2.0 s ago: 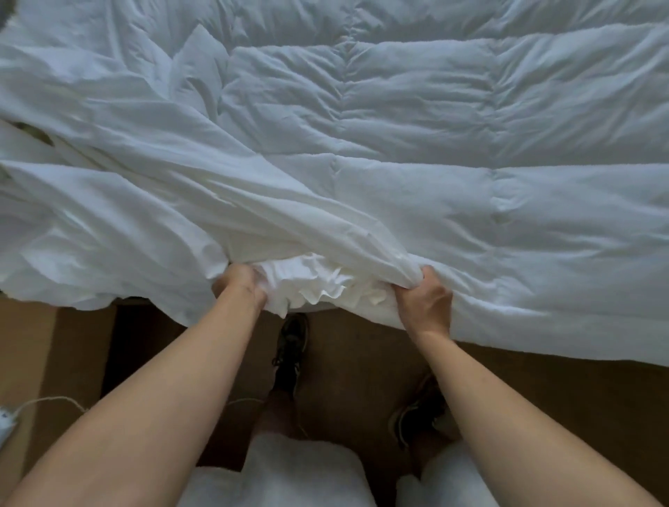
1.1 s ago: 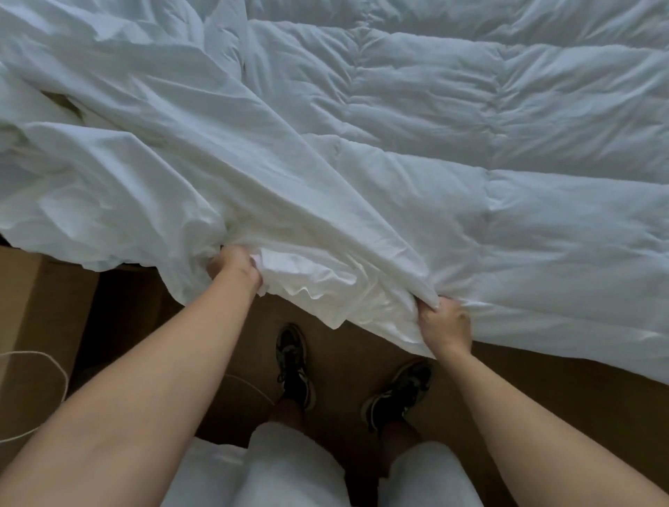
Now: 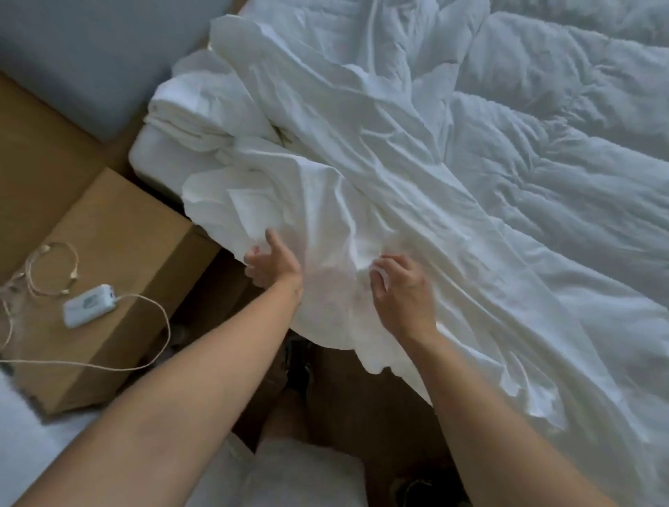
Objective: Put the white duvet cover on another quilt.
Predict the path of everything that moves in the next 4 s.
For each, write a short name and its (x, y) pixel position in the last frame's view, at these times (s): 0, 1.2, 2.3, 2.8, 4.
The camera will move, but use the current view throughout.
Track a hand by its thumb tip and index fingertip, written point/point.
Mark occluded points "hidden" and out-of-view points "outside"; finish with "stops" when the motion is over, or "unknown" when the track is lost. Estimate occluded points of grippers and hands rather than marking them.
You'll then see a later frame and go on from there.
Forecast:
white duvet cover: (355, 209) (305, 144) (257, 70) (253, 59) (271, 117)
left hand: (267, 229)/(258, 248) (256, 198)/(226, 188) (258, 78)/(247, 71) (239, 84)/(236, 87) (273, 96)/(289, 59)
right hand: (375, 272)/(374, 265) (347, 47)/(365, 66) (276, 95)/(311, 110) (243, 114)/(242, 128) (344, 94)/(346, 111)

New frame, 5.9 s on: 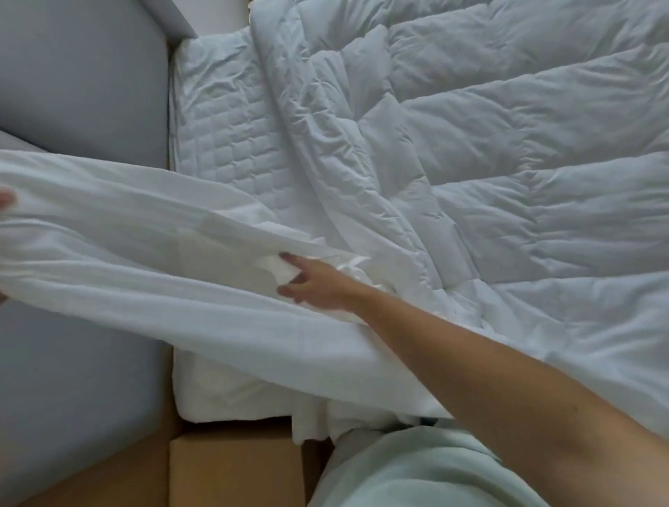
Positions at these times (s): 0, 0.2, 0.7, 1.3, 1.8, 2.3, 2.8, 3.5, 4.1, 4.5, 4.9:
white duvet cover: hidden hidden hidden (303, 290) (329, 311) (342, 327) (332, 335) (340, 337) (342, 331) (353, 322) (341, 305)
white stitched quilt: (502, 167) (502, 167) (502, 167) (502, 167) (502, 167) (502, 167) (502, 167) (500, 187) (489, 165) (465, 163) (425, 156)

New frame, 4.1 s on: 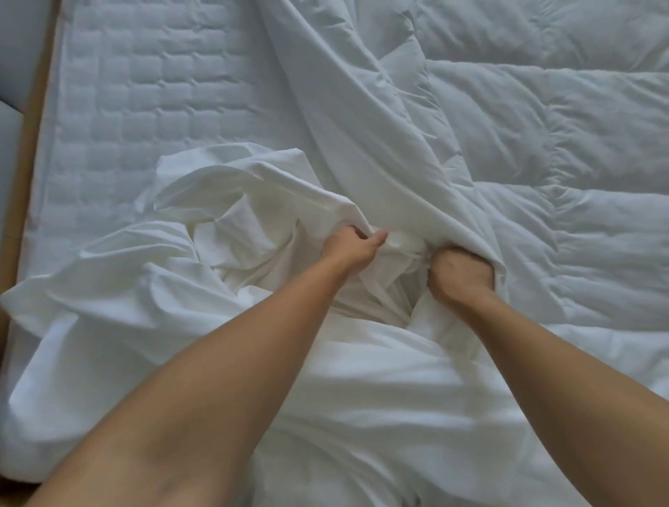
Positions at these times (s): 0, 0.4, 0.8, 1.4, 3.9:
white duvet cover: (293, 366) (310, 351) (296, 325) (265, 303) (203, 143)
white stitched quilt: (523, 167) (523, 149) (487, 119) (426, 72) (364, 23)
left hand: (386, 227)/(369, 240) (357, 217)/(353, 226) (342, 173)/(328, 165) (242, 100)/(238, 105) outside
right hand: (438, 263)/(444, 264) (478, 230)/(464, 240) (351, 223)/(393, 182) (324, 156)/(308, 158) (257, 97)/(280, 102)

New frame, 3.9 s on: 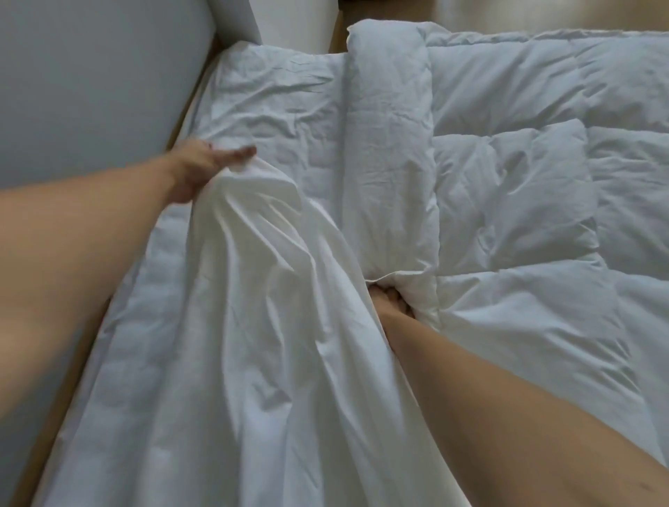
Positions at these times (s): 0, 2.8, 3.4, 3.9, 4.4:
white duvet cover: (287, 366) (330, 450) outside outside outside
white stitched quilt: (523, 220) outside stops
left hand: (263, 148)/(246, 172) (391, 337)/(364, 289) (451, 405)/(368, 333) (393, 432)/(333, 404) outside
right hand: (360, 282)/(382, 276) (396, 322)/(377, 333) (487, 480)/(500, 450) outside outside

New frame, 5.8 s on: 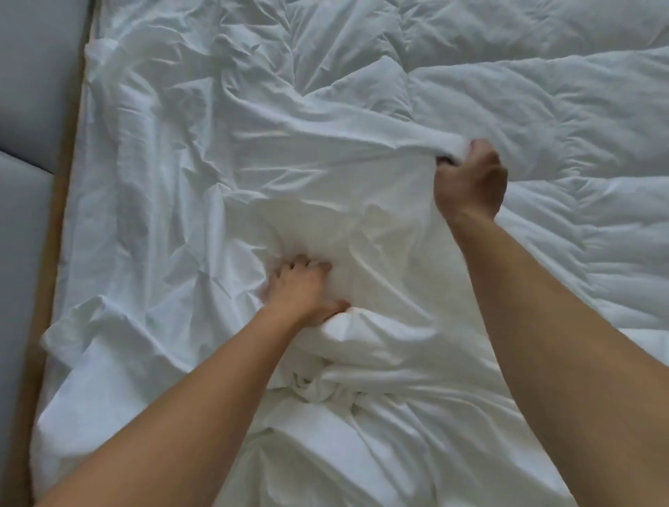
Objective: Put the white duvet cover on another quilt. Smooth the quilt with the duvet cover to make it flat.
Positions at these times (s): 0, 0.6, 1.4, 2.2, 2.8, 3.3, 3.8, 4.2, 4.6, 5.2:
white duvet cover: (298, 314) (298, 299) outside stops
left hand: (350, 303)/(326, 267) (374, 300)/(361, 285) unknown
right hand: (441, 155)/(457, 156) (398, 282)/(415, 246) unknown

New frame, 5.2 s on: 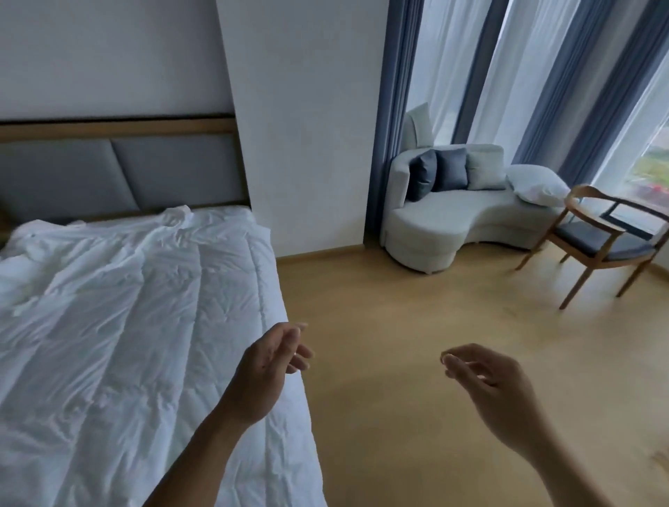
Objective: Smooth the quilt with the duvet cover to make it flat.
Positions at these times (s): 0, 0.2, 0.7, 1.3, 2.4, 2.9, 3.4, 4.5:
white duvet cover: (84, 256) (84, 256) (84, 256) (84, 256) (84, 256) (96, 260) (103, 246) (120, 239)
left hand: (294, 329)/(309, 328) (326, 272)/(334, 278) (313, 200)/(312, 214) (248, 168)/(250, 176) (170, 213)/(163, 226) (160, 227)/(163, 230) (162, 214)/(163, 216) (183, 214)/(182, 218)
right hand: (443, 362)/(440, 370) (439, 294)/(437, 291) (360, 211)/(361, 214) (283, 173)/(283, 175) (179, 200)/(180, 201) (167, 230)/(167, 229) (177, 219)/(177, 215) (185, 217)/(182, 216)

